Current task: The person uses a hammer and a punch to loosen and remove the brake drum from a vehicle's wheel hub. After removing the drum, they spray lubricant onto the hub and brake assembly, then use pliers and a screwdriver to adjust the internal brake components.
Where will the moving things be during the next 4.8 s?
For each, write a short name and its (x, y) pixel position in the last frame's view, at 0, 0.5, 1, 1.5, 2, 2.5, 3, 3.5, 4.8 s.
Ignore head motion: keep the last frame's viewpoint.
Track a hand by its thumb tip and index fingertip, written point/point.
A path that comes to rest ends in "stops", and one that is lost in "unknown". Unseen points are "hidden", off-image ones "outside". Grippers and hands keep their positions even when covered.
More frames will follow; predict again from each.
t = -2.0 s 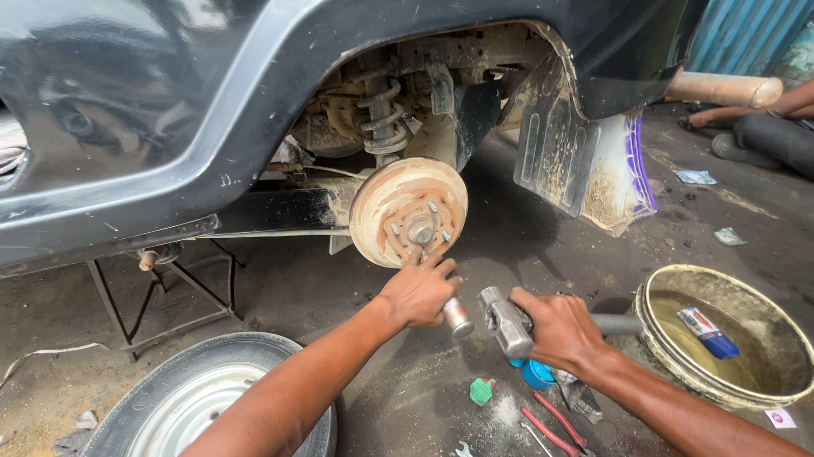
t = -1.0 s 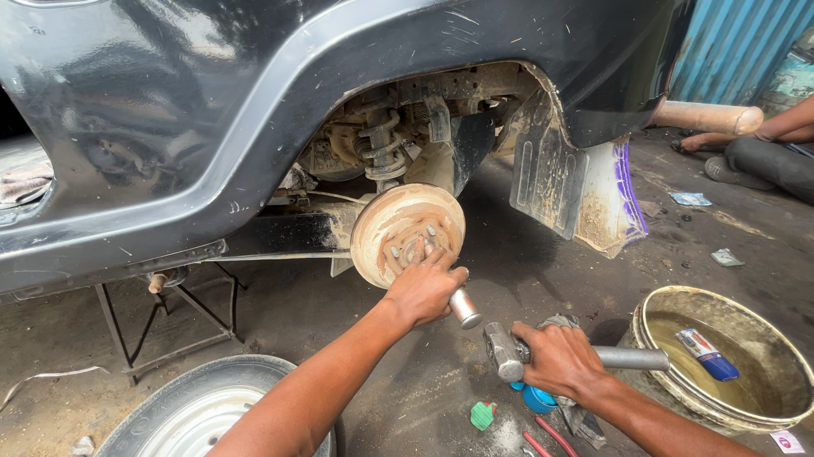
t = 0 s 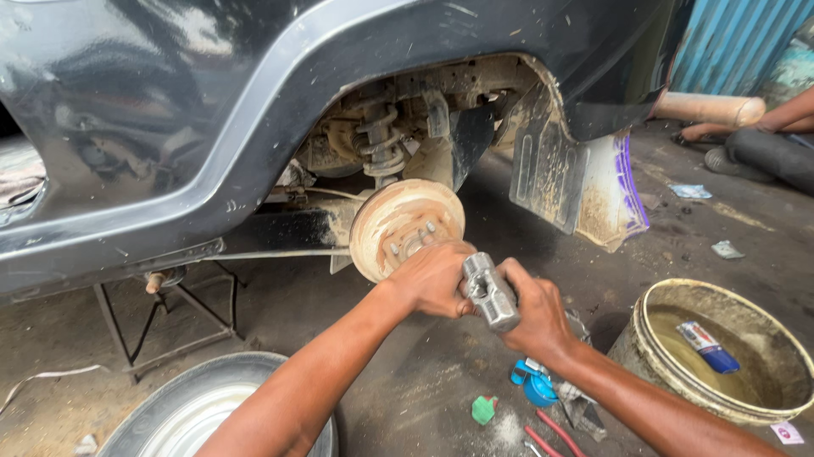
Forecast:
steel hammer: (504, 298) (511, 281) (532, 307) (542, 315) (559, 337) (560, 363) (475, 429) stops
cylindrical steel punch (impact driver): (463, 282) (463, 273) (463, 281) (468, 275) (461, 267) (456, 283) (457, 284) (451, 253) (450, 268)
left hand: (469, 308)/(471, 281) (476, 284)/(466, 267) (453, 293)/(462, 285) (461, 284)/(466, 276) (461, 279)/(464, 266) (471, 286)/(464, 277) (457, 292)/(462, 272) (420, 235)/(411, 230) (435, 233)/(433, 231)
right hand: (475, 305)/(493, 285) (489, 289)/(503, 270) (501, 320)/(503, 308) (525, 324)/(518, 292) (514, 308)/(527, 304) (539, 375)/(520, 358) (472, 312)/(465, 319) (469, 283)/(466, 247) (461, 283)/(444, 241)

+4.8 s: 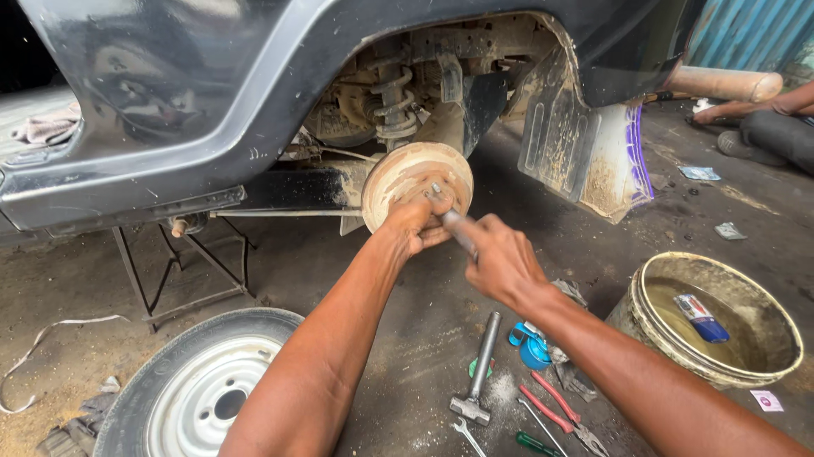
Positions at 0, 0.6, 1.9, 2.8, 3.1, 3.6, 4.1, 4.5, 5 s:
left hand: (447, 201)/(446, 200) (437, 202)/(442, 198) (445, 197)/(450, 209) (438, 196)/(435, 209) (430, 197)/(437, 196) (432, 201)/(439, 199) (437, 206)/(426, 198) (423, 198)/(427, 203) (428, 193)/(427, 211)
right hand: (472, 248)/(458, 206) (461, 236)/(466, 227) (474, 238)/(477, 217) (452, 245)/(468, 223) (453, 230)/(452, 229) (460, 231)/(462, 248) (460, 244)/(476, 237) (457, 244)/(454, 254) (478, 258)/(475, 265)

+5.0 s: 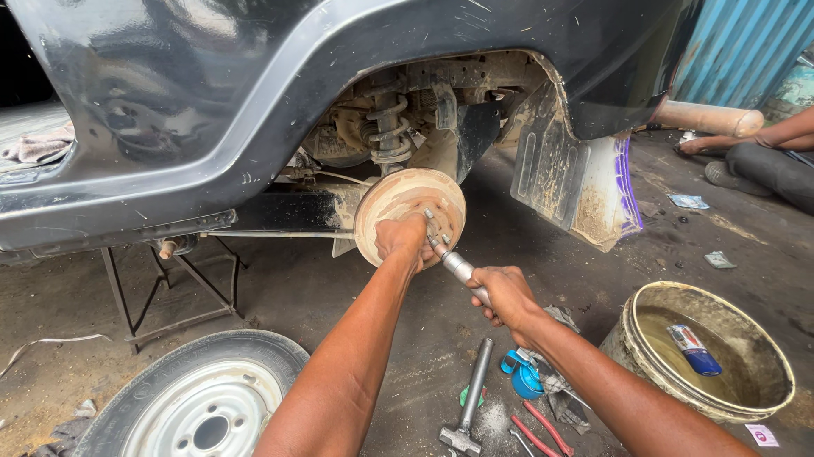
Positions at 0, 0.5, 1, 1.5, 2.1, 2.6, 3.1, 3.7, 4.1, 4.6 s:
cylindrical steel punch (impact driver): (460, 268) (465, 291) (457, 278) stops
left hand: (423, 216)/(421, 233) (422, 234)/(408, 241) (408, 257)/(413, 261) (438, 255)/(438, 273) (460, 258)/(452, 269) (452, 255)/(443, 270) (445, 256)/(440, 265) (447, 254)/(442, 266) (451, 252)/(438, 271) (436, 252)/(439, 268)
right hand: (471, 281)/(467, 289) (475, 299)/(475, 310) (465, 284)/(463, 294) (453, 287)/(459, 276) (451, 285)/(462, 285) (457, 296)/(465, 281) (454, 299)/(455, 267) (459, 301)/(464, 264) (458, 302)/(452, 280) (464, 306)/(468, 290)

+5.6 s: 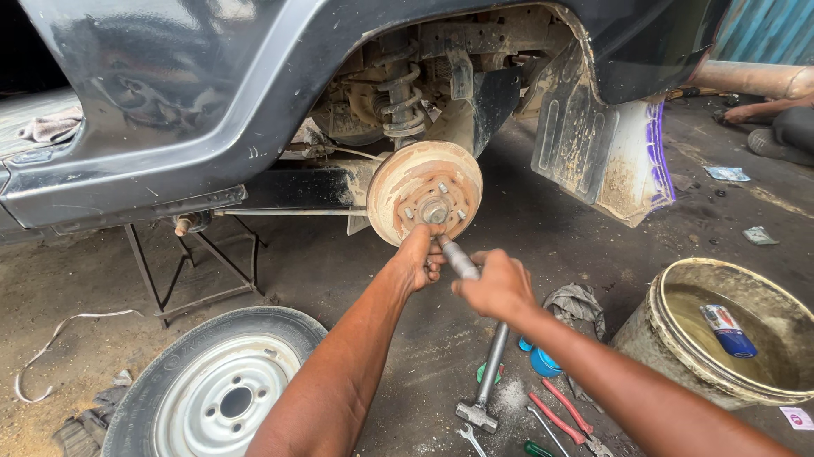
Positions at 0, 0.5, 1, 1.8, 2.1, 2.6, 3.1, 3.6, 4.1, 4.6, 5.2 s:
cylindrical steel punch (impact driver): (459, 260) (459, 258) (461, 264) (462, 269) (460, 256) (464, 253) (475, 265) (475, 311) (472, 322) (455, 336) (450, 348)
left hand: (443, 228)/(444, 242) (444, 236)/(446, 244) (444, 230)/(445, 244) (439, 231)/(448, 237) (428, 227)/(439, 237) (432, 227)/(434, 233) (437, 232)/(439, 233) (392, 277)/(394, 281) (285, 342)/(279, 350) (308, 342)/(305, 333) (416, 299)/(415, 301)
right hand: (465, 291)/(474, 264) (466, 280)/(476, 268) (463, 278)/(470, 267) (458, 280)/(460, 285) (466, 284)/(467, 286) (476, 271)/(484, 255) (478, 295)/(493, 273) (484, 339)/(489, 324) (475, 340)/(490, 332) (454, 329)/(472, 322) (625, 282)/(681, 258)

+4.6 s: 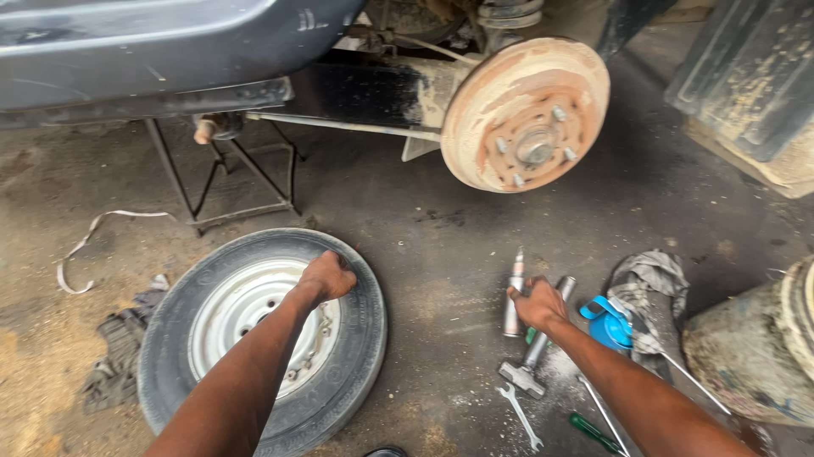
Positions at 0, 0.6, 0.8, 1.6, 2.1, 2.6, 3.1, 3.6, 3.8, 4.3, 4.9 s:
cylindrical steel punch (impact driver): (515, 297) (517, 316) stops
dirty plastic bucket: (759, 349) (759, 349) outside outside outside stops
grey checked rag: (649, 302) (649, 302) (649, 302) (649, 302) (649, 302) (647, 297) (648, 286) (525, 220) (484, 231) (479, 282) (219, 284)
left hand: (348, 277)/(344, 266) (480, 251)/(477, 253) (494, 246)/(490, 249) (502, 257)/(495, 256) (504, 276)/(490, 273) (463, 286)/(452, 285) (466, 284)/(455, 279) (519, 250)/(504, 206) (492, 200)/(489, 201) (469, 218)/(454, 207) (437, 276)/(424, 254)
right hand: (511, 287)/(531, 282) (741, 266)/outside (749, 281)/(776, 295) (738, 332)/(760, 331) (715, 288)/(742, 287) (643, 321)/(645, 309) (636, 294)/(646, 290) (548, 153)/(529, 158) (547, 188)/(534, 175) (468, 254)/(474, 241) (547, 346)/(529, 337)

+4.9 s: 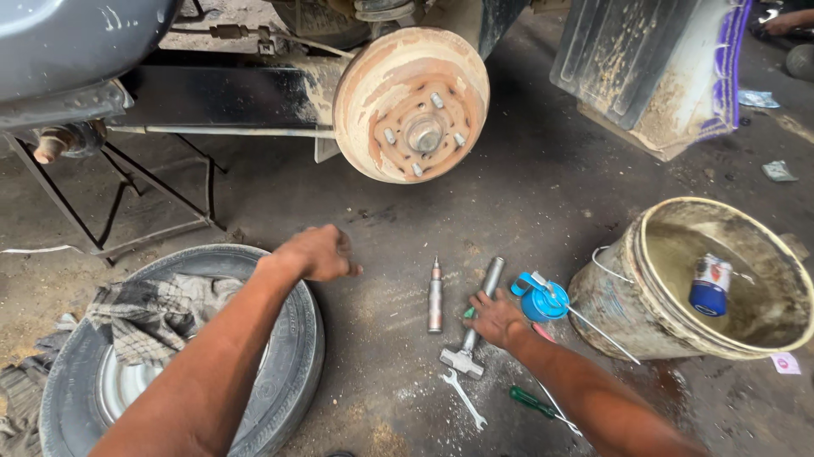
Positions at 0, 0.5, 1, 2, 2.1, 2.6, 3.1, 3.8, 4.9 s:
steel hammer: (476, 322) (475, 319) (512, 220) (501, 225) (495, 200) (492, 209) (445, 243) (460, 148) (537, 158)
left hand: (357, 272)/(344, 252) (340, 262)/(335, 261) (338, 128)/(297, 100) (354, 92)/(331, 107) (353, 94)/(330, 111) (348, 85)/(323, 105) (355, 95)/(330, 113) (336, 83)/(332, 115) (387, 97)/(325, 70)
right hand: (483, 327)/(467, 321) (485, 331)/(475, 310) (500, 234)/(513, 215) (491, 200)/(508, 206) (500, 214)/(507, 200) (503, 216)/(499, 200) (451, 230)/(450, 217) (473, 166)/(474, 153) (536, 142)/(552, 148)

